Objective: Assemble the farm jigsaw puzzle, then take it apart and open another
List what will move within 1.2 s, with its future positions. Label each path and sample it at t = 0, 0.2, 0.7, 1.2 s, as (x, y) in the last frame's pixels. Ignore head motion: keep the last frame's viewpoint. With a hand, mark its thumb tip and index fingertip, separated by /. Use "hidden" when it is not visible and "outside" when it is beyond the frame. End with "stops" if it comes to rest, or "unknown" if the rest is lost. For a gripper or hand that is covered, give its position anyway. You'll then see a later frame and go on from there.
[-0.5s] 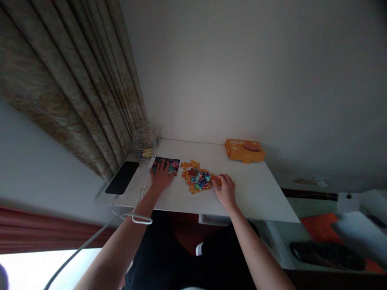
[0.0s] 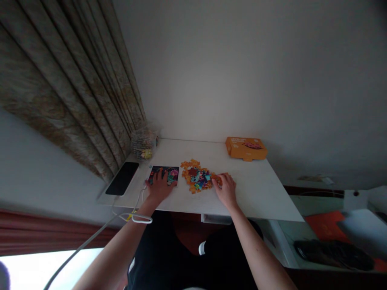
left hand: (173, 179)/(167, 171) (161, 164)/(161, 161) (145, 155)/(147, 153) (142, 155)/(148, 154)

